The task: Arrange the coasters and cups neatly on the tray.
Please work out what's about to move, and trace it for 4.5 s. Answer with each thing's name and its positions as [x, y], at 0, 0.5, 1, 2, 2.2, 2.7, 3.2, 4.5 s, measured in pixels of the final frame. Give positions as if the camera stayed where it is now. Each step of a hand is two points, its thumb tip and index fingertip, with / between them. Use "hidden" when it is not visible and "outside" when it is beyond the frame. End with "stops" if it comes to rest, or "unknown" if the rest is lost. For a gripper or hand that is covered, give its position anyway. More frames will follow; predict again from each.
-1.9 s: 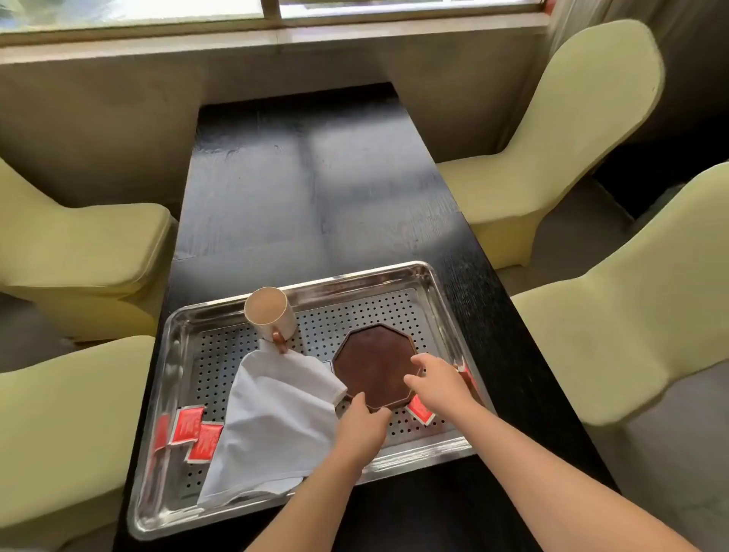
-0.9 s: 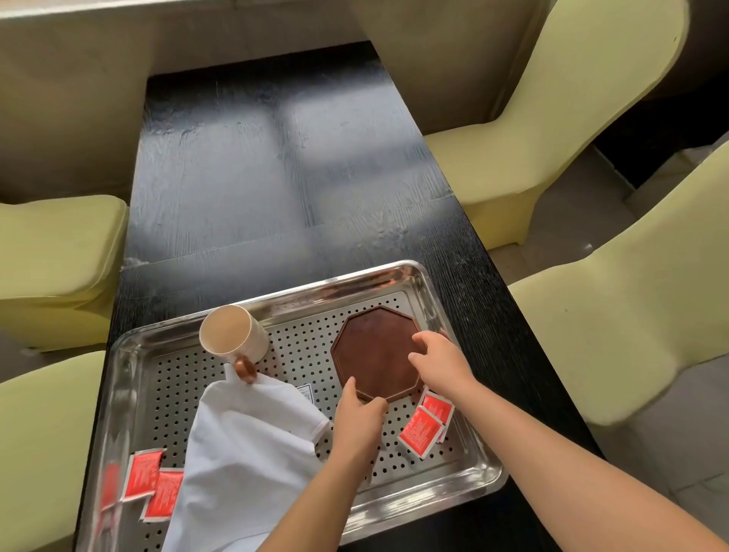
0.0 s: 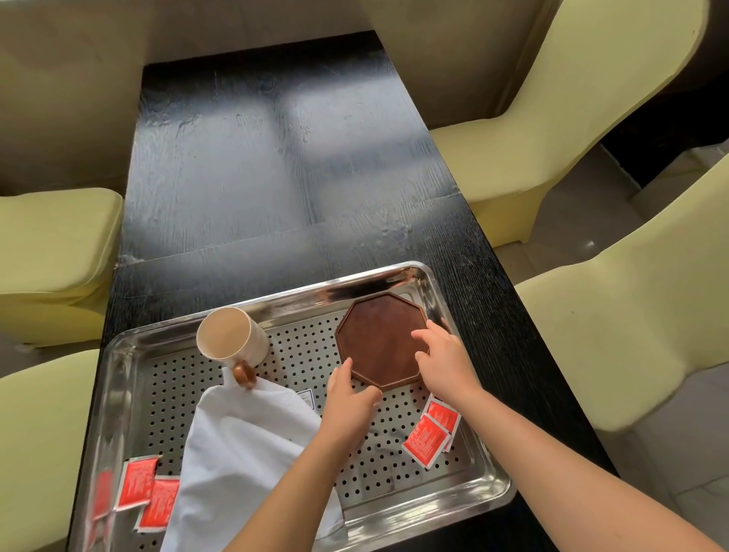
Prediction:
beige mug with brown handle: [232, 339] [232, 339] [232, 341] [340, 307] [377, 303] [389, 315] [386, 320] [388, 324]
white cloth napkin: [245, 467] [245, 467] [245, 467] [245, 467] [245, 467] [245, 467] [245, 467] [260, 463]
left hand: [374, 395]/[354, 357] [322, 443]/[318, 404] [265, 503]/[233, 456] [264, 501]/[233, 454] [265, 498]/[232, 453] [264, 498]/[233, 455] [260, 502]/[229, 458] [213, 525]/[178, 506]
right hand: [421, 349]/[412, 329] [392, 376]/[384, 357] [241, 385]/[259, 370] [350, 346]/[348, 356] [382, 342]/[381, 350] [391, 350]/[389, 360] [395, 358]/[396, 361] [270, 475]/[308, 397]

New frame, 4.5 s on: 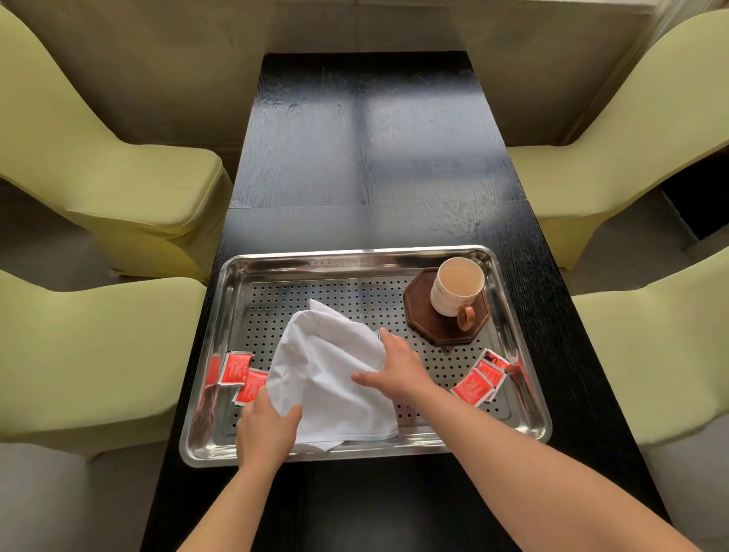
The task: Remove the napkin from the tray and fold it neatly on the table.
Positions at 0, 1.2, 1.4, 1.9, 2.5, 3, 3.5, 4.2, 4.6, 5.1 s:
white cloth napkin: [330, 378] [364, 418] [371, 482] [388, 522] [394, 520] stops
perforated steel tray: [362, 349] [362, 349] [362, 349] [362, 349] [365, 350] [365, 346] [366, 330] [368, 294] [368, 278] [367, 268]
left hand: [297, 407]/[269, 390] [346, 473]/[356, 427] outside/[360, 505] outside/[355, 489] [285, 457]/[284, 454] [279, 459]/[283, 455] [281, 436]/[283, 432] [292, 387]/[290, 387] [297, 368]/[294, 369] [299, 355]/[298, 355]
right hand: [351, 375]/[382, 331] [412, 475]/[402, 422] outside [440, 540]/[449, 530] [469, 452]/[469, 451] [456, 446]/[458, 440] [455, 427]/[458, 419] [452, 380]/[455, 377] [451, 358]/[455, 355] [449, 346]/[451, 342]

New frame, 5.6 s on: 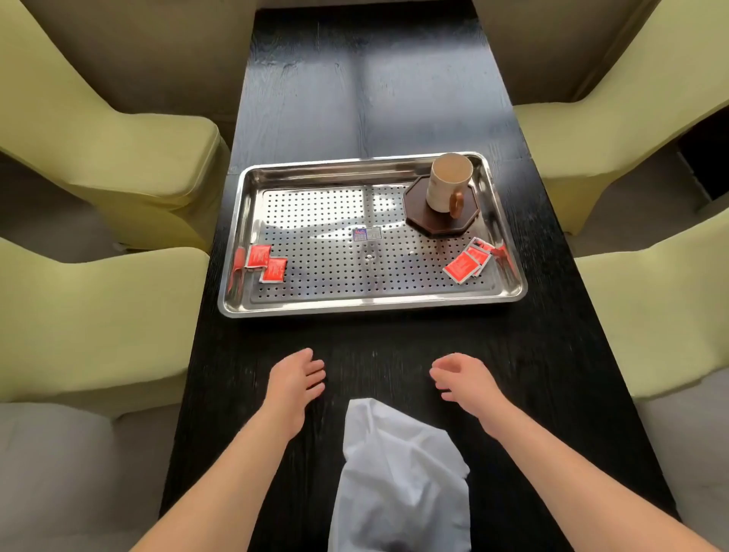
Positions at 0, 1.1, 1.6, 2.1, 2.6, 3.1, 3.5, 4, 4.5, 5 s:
white cloth napkin: [401, 487] [383, 367] [382, 389] [382, 384] [391, 355] [354, 254] [382, 344] [384, 386] [384, 395] [386, 422]
left hand: [312, 356]/[309, 354] [287, 393]/[286, 378] [412, 514]/[376, 438] [341, 432]/[349, 425] [267, 340]/[277, 341] [157, 250]/[176, 237] [243, 456]/[258, 457] [259, 468]/[263, 462] [264, 489]/[270, 490] [284, 410]/[269, 396]
right hand: [433, 371]/[435, 367] [472, 391]/[465, 387] [467, 414]/[464, 416] [447, 445]/[460, 385] [549, 341]/[531, 327] [595, 255]/[602, 229] [558, 415]/[543, 414] [529, 427]/[523, 440] [527, 462]/[522, 469] [494, 377]/[512, 359]

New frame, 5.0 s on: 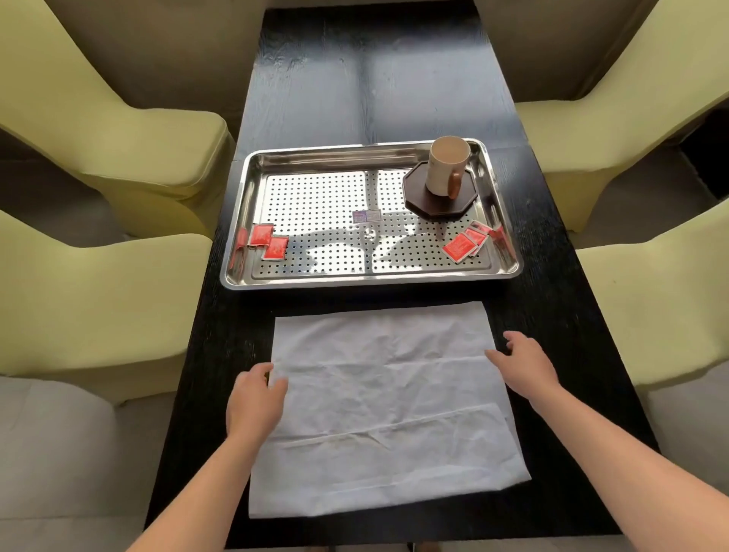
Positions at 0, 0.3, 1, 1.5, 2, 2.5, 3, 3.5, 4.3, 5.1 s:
white cloth napkin: [385, 410] [385, 409] [378, 387] [374, 390] [374, 406] [373, 429] [369, 401] [373, 373] [372, 370] [369, 368]
left hand: [281, 376]/[268, 364] [280, 343]/[274, 347] [277, 424]/[282, 397] [263, 455]/[261, 457] [250, 486]/[253, 479] [242, 507]/[246, 508] [247, 392]/[248, 391] [259, 326]/[258, 325] [262, 324]/[250, 324] [266, 414]/[259, 423]
right hand: [489, 348]/[507, 332] [474, 330]/[480, 335] [463, 397]/[458, 370] [488, 430]/[487, 427] [507, 496]/[504, 494] [516, 484]/[511, 484] [483, 360]/[483, 363] [465, 310]/[468, 315] [463, 300]/[472, 303] [485, 387]/[500, 379]

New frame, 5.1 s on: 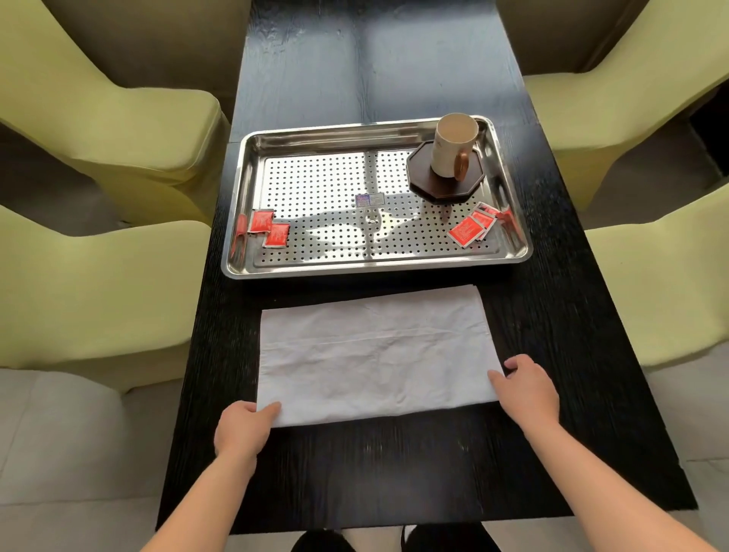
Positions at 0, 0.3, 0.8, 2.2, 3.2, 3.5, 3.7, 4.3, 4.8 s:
white cloth napkin: [376, 356] [375, 355] [374, 365] [438, 354] [441, 357] [439, 360] [439, 361] [434, 364] [431, 391]
left hand: [274, 403]/[267, 412] [269, 409]/[256, 402] [265, 406]/[256, 395] [496, 362]/[496, 339] [406, 404]/[391, 404] [395, 406]/[384, 404] [386, 408]/[391, 406] [375, 413]/[374, 403] [363, 442]/[374, 430]
right hand: [493, 373]/[507, 365] [502, 387]/[509, 372] [491, 381]/[488, 362] [462, 304]/[462, 303] [502, 376]/[507, 377] [501, 390]/[508, 392] [499, 393]/[507, 389] [497, 406]/[506, 394] [504, 433]/[495, 430]

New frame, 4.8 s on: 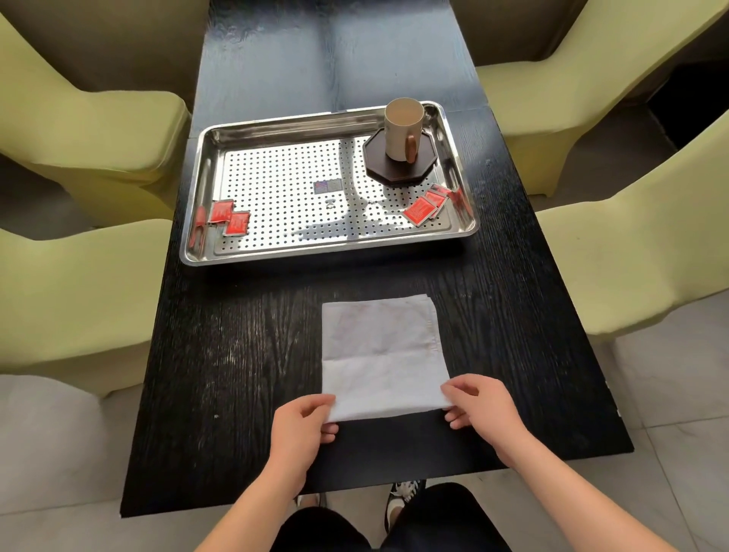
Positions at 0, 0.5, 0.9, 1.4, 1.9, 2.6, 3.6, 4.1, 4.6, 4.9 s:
white cloth napkin: [383, 359] [377, 377] [374, 360] [374, 355] [376, 352] [373, 353] [377, 350] [391, 349] [401, 337] [402, 337]
left hand: [319, 411]/[329, 399] [320, 430]/[322, 403] [320, 379]/[323, 374] [314, 374]/[316, 374] [360, 370]/[339, 330] [331, 371]/[298, 359] [326, 358]/[331, 353] [360, 338]/[356, 327] [416, 331]/[408, 318] [414, 343]/[421, 353]
right hand: [451, 392]/[442, 391] [449, 403]/[442, 394] [432, 338]/[427, 339] [424, 334]/[423, 326] [370, 378]/[376, 336] [380, 357]/[384, 326] [369, 370]/[371, 349] [440, 361]/[445, 345] [430, 356]/[429, 341] [442, 349]/[430, 340]

